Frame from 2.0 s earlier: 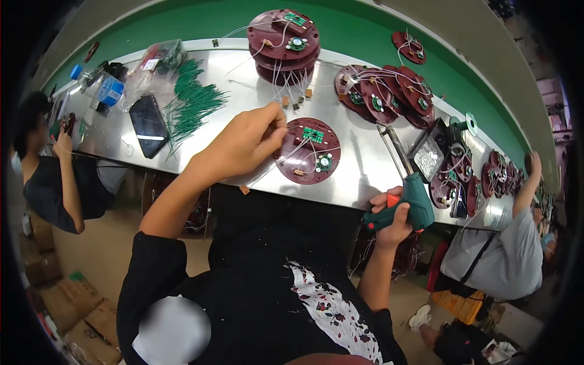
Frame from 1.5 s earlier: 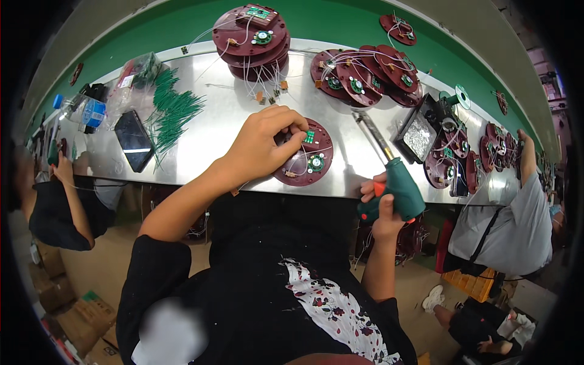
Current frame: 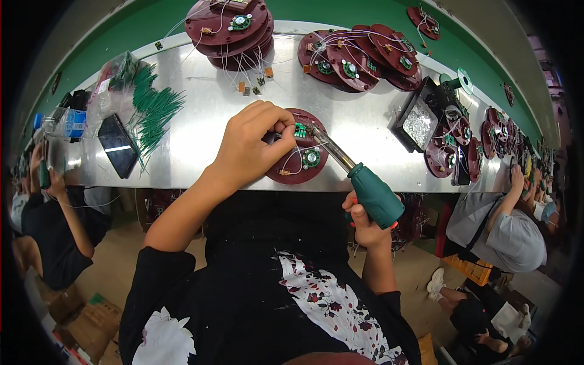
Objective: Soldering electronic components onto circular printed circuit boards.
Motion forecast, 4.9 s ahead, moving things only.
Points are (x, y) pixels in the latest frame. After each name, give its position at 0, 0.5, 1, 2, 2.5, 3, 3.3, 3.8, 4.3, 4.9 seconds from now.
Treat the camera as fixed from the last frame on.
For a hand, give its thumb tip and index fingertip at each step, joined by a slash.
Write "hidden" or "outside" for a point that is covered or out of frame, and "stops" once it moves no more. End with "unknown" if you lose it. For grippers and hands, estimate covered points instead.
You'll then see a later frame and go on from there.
green soldering gun: (370, 188) (370, 187) (386, 185) (400, 188) (390, 193) (377, 190) (377, 190) (387, 189) (388, 188) (394, 186)
left hand: (287, 129)/(287, 123) (288, 130)/(288, 124) (287, 130)/(286, 125) (305, 126)/(303, 120) (303, 134)/(294, 131) (304, 139)/(294, 136) (304, 140)/(292, 137) (299, 137)/(289, 135) (302, 139)/(292, 135) (294, 158)/(297, 111)
right hand: (347, 202)/(349, 193) (347, 203)/(351, 185) (367, 200)/(363, 180) (393, 204)/(370, 182) (372, 207)/(364, 185) (359, 204)/(355, 194) (357, 204)/(357, 198) (366, 204)/(361, 192) (367, 202)/(363, 190) (385, 206)/(372, 172)

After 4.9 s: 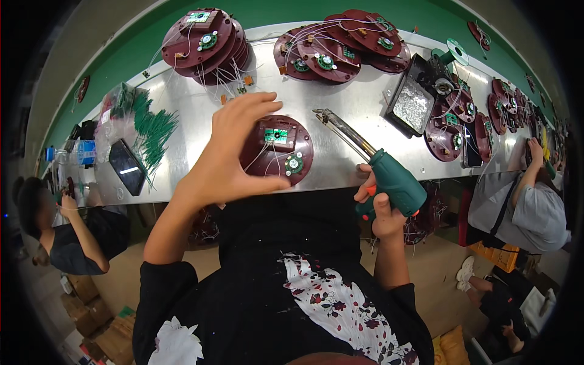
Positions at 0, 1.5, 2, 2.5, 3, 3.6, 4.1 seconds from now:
green soldering gun: (391, 178) (435, 214) (402, 170) (387, 143) (388, 145) stops
maroon disc with circuit boards: (276, 151) outside stops
maroon disc with circuit boards: hidden (339, 63) (259, 146) (255, 147) stops
left hand: (280, 161)/(274, 115) (333, 118)/(356, 9) (283, 175)/(242, 118) (290, 172)/(244, 120) (286, 167)/(243, 119) (145, 145)/(142, 149) (153, 145)/(151, 148)
right hand: (380, 200)/(368, 166) (427, 235)/(409, 201) (394, 194)/(375, 165) (389, 160)/(364, 147) (392, 159)/(361, 148) (399, 157)/(366, 144) (396, 161)/(364, 146)

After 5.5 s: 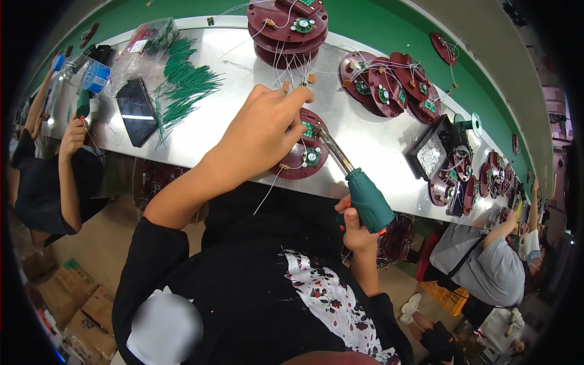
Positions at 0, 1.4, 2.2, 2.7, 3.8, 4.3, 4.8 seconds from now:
green soldering gun: (366, 195) (397, 196) (371, 191) (374, 192) (376, 193) (383, 194) (393, 200)
maroon disc with circuit boards: (296, 144) (296, 144) (296, 144) (296, 144) (296, 144) (296, 144) (258, 153)
left hand: (300, 126)/(309, 105) (314, 127)/(308, 120) (306, 134)/(298, 131) (306, 134)/(299, 132) (306, 133)/(299, 131) (306, 138)/(299, 130) (252, 191)/(282, 99)
right hand: (344, 207)/(352, 180) (388, 211)/(370, 187) (354, 202)/(360, 176) (356, 205)/(361, 177) (359, 206)/(361, 179) (366, 206)/(360, 191) (386, 213)/(362, 195)

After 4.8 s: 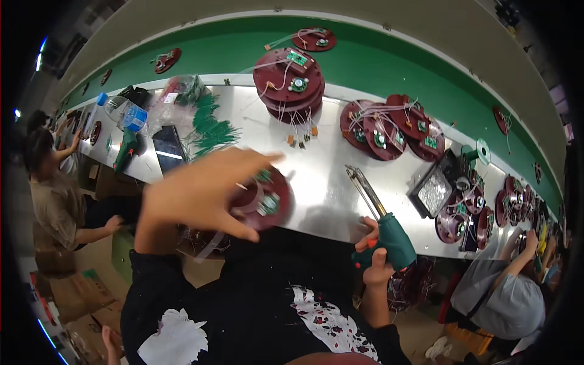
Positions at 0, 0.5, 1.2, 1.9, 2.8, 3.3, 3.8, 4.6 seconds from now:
green soldering gun: (392, 237) (392, 234) (404, 238) (411, 232) (409, 230) (409, 229) (376, 238) (358, 236)
maroon disc with circuit boards: (257, 196) (244, 39) (263, 47) (322, 81) stops
maroon disc with circuit boards: (314, 39) (314, 39) (368, 40) (290, 195) stops
left hand: (253, 227)/(277, 151) (263, 41)/(239, 27) (365, 65)/(359, 24) (253, 159)/(241, 139) (227, 131)/(226, 127) (226, 129)/(225, 127) (291, 174)/(289, 161) (291, 180)/(296, 158)
right hand: (381, 250)/(364, 234) (383, 244)/(367, 231) (393, 250)/(375, 232) (408, 241)/(389, 226) (405, 238)/(388, 222) (404, 238)/(388, 222) (360, 248)/(359, 227) (339, 246)/(340, 234)

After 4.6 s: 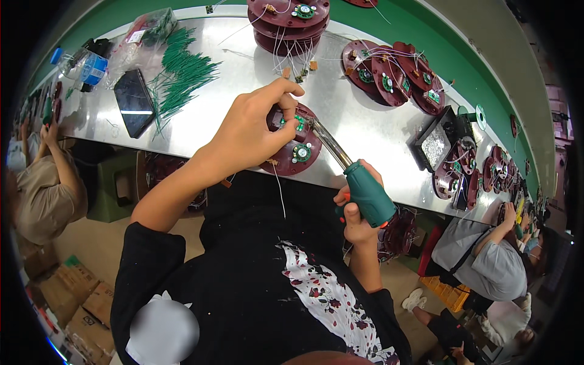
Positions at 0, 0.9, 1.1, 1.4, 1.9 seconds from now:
green soldering gun: (365, 187) (379, 186) (380, 185) (382, 186) (388, 188)
left hand: (290, 121)/(298, 95) (290, 121)/(302, 95) (294, 121)/(302, 96) (300, 120)/(302, 101) (302, 124)/(300, 116)
right hand: (347, 198)/(343, 185) (362, 204)/(358, 174) (364, 202)/(357, 173) (366, 202)/(358, 177) (377, 204)/(361, 177)

